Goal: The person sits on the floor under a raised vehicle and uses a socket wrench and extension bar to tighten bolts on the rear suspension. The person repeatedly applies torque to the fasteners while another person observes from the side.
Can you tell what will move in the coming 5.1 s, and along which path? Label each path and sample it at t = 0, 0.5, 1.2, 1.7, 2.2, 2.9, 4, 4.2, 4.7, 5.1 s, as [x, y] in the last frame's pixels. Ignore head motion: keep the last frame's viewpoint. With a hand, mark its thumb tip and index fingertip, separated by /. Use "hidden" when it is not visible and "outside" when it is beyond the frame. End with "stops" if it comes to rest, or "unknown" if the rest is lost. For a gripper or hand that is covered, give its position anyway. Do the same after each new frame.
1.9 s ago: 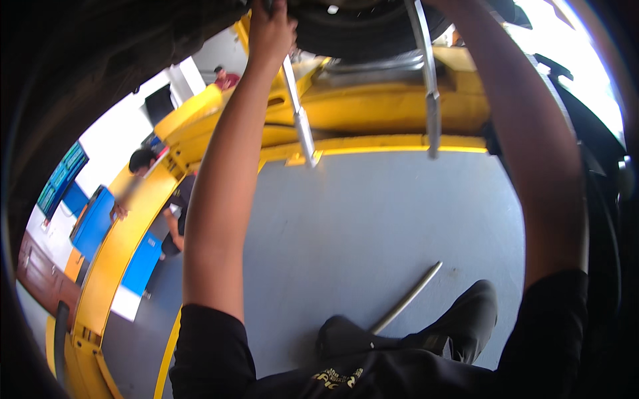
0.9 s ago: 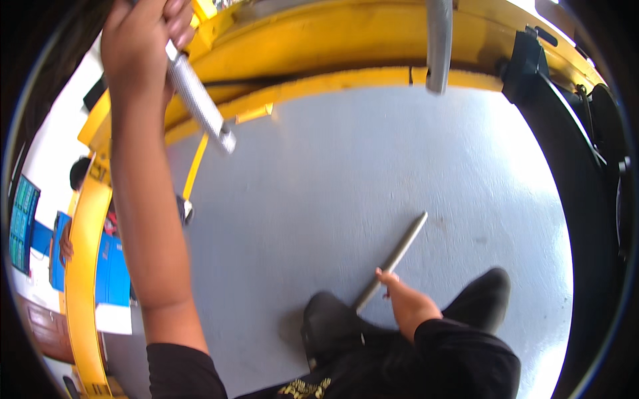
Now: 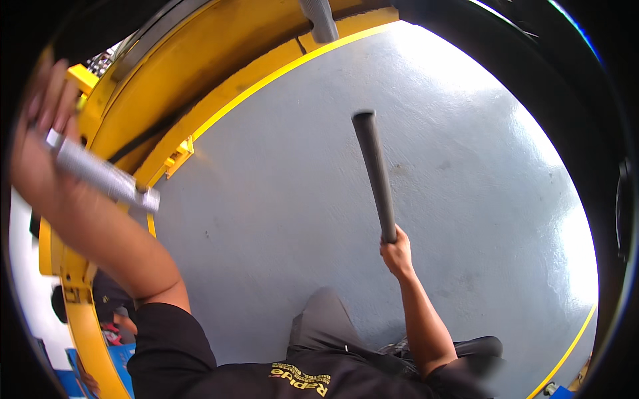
gray metal extension pipe: [380, 190] [373, 153] [346, 72] [337, 81] [383, 96] hidden [454, 106] [536, 98] [514, 65] [332, 45]
chrome socket wrench bar: [75, 160] [77, 161] [42, 99] [40, 97] hidden [47, 87] hidden hidden hidden hidden
right hand: [387, 240]/[384, 235] [380, 214]/[377, 210] [348, 175]/[358, 139] [347, 196]/[348, 183] [372, 234]/[384, 238] outside unknown

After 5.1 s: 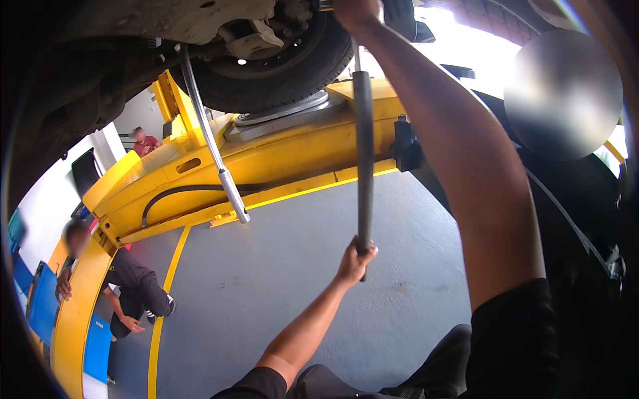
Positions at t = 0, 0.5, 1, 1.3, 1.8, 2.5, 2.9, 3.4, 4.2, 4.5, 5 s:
gray metal extension pipe: [365, 175] [340, 156] [356, 207] [364, 212] [346, 278] [311, 313] [331, 286] [312, 271] [344, 350] [351, 366] [342, 361]
chrome socket wrench bar: [356, 55] [323, 56] [326, 64] [335, 65] [355, 81] [312, 76] [324, 90] [334, 94] [338, 142] [343, 141] [346, 76]
left hand: [377, 249]/[372, 246] [363, 224]/[358, 225] [384, 305]/[377, 303] [389, 311]/[382, 307] [359, 318]/[353, 320] [341, 330]/[336, 333] [348, 318]/[339, 324] [330, 308]/[320, 314] [359, 357]/[356, 358] [364, 374]/[356, 377] [264, 250]/[260, 242]
right hand: outside outside [298, 5]/[296, 5] outside outside outside [298, 24]/[301, 27] [316, 120]/[322, 126] [318, 115]/[320, 121] [332, 115]/[335, 120] [327, 116]/[334, 125]

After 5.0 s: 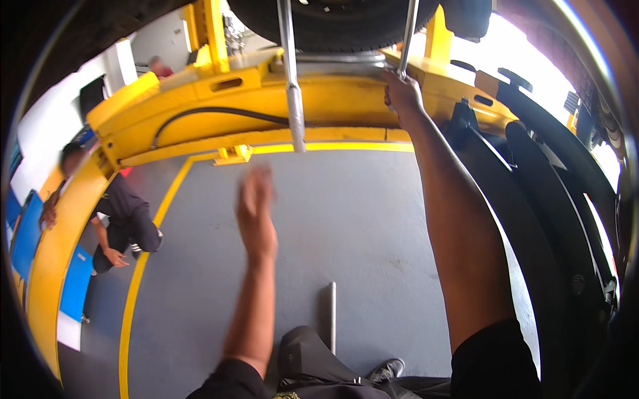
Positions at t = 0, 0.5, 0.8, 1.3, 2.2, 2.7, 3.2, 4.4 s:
gray metal extension pipe: [332, 324] [332, 324] [332, 324] [332, 324] [332, 324] [332, 324] [332, 324] [370, 241]
chrome socket wrench bar: [408, 38] [394, 26] [401, 33] [407, 35] [415, 48] hidden hidden [389, 97]
chrome socket wrench bar: [290, 62] [280, 49] [290, 51] [301, 53] [306, 59] [329, 26] [324, 80] [270, 40]
left hand: [284, 191]/[279, 182] [292, 84]/[291, 100] [297, 85]/[296, 100] [307, 87]/[305, 101] [313, 84]/[311, 99] [343, 85]/[326, 83] [339, 84]/[306, 75] [338, 232]/[337, 225]
right hand: [378, 70]/[384, 80] [370, 75]/[370, 83] [374, 76]/[375, 86] [376, 77]/[378, 85] [386, 85]/[391, 91] [428, 84]/[416, 86] [414, 179]/[418, 172] [360, 265]/[363, 263]

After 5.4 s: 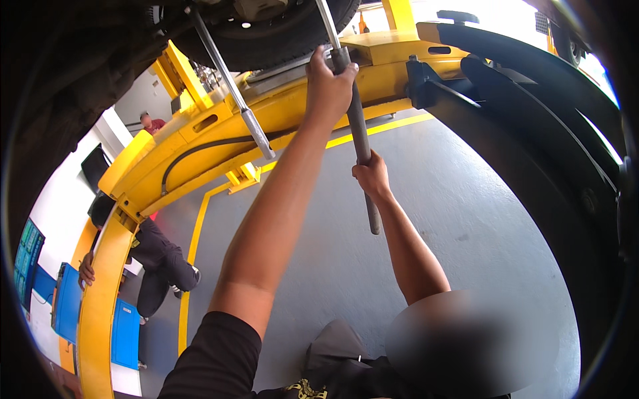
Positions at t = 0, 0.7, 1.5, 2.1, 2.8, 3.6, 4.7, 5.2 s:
gray metal extension pipe: [359, 142] [355, 110] [361, 131] [357, 111] [364, 139] [392, 186] [430, 175] [381, 169]
chrome socket wrench bar: [329, 25] outside outside outside [347, 32] [350, 18] [361, 6] [328, 6]
chrome socket wrench bar: [229, 82] [229, 82] [269, 128] [232, 80] [229, 84] [239, 85] [232, 82] [224, 87]
left hand: [352, 64]/[319, 49] [344, 55]/[337, 59] [280, 108]/[285, 120] [264, 106]/[273, 114] [263, 108]/[271, 119] [269, 103]/[273, 117] [269, 107]/[273, 123] [253, 147]/[230, 139]
right hand: [359, 169]/[360, 161] [350, 193]/[355, 191] [366, 194]/[369, 199] [364, 196]/[368, 199] [368, 221]/[372, 223] [396, 293]/[400, 300] [410, 338]/[415, 343] [390, 320]/[398, 318]

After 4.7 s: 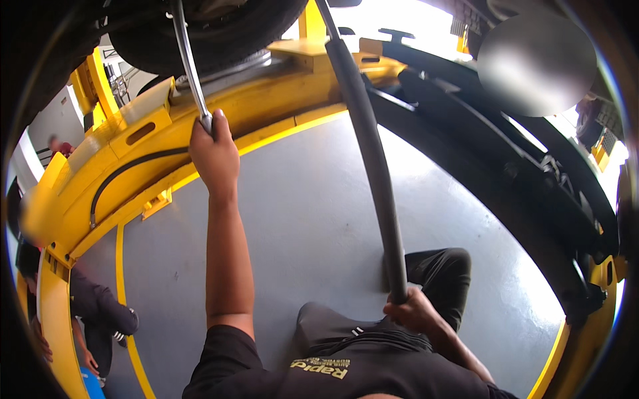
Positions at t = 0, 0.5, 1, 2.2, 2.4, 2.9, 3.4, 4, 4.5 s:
gray metal extension pipe: [376, 170] [326, 170] [325, 176] [286, 286] [288, 282] [283, 284] [293, 270] [305, 244] [337, 225]
chrome socket wrench bar: [327, 20] [292, 16] [297, 20] [302, 57] [286, 48] [287, 65] [270, 70] [307, 81] [310, 100]
left hand: [224, 113]/[224, 130] [216, 156]/[184, 149] [340, 168]/[334, 168] [303, 298]/[295, 302] [304, 293]/[297, 298] [299, 293]/[292, 298] [310, 269]/[304, 274] [328, 243]/[321, 251] [354, 224]/[348, 233]
right hand: [390, 310]/[395, 313] [367, 301]/[370, 298] [345, 240]/[336, 219] outside outside outside outside outside [288, 12]/[289, 9]

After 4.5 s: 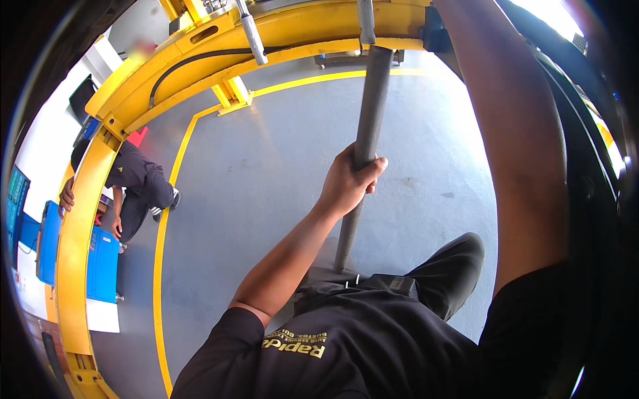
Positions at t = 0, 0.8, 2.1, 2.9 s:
gray metal extension pipe: [364, 155] [371, 151] [455, 149] [458, 136]
chrome socket wrench bar: [365, 18] outside outside outside
chrome socket wrench bar: [248, 22] [248, 22] [250, 9] [240, 23]
left hand: [384, 160]/[375, 168] [398, 138]/[391, 147] [273, 19]/[271, 34] [276, 25]/[252, 20]
right hand: outside outside [387, 293]/[395, 297] [377, 278]/[387, 280]

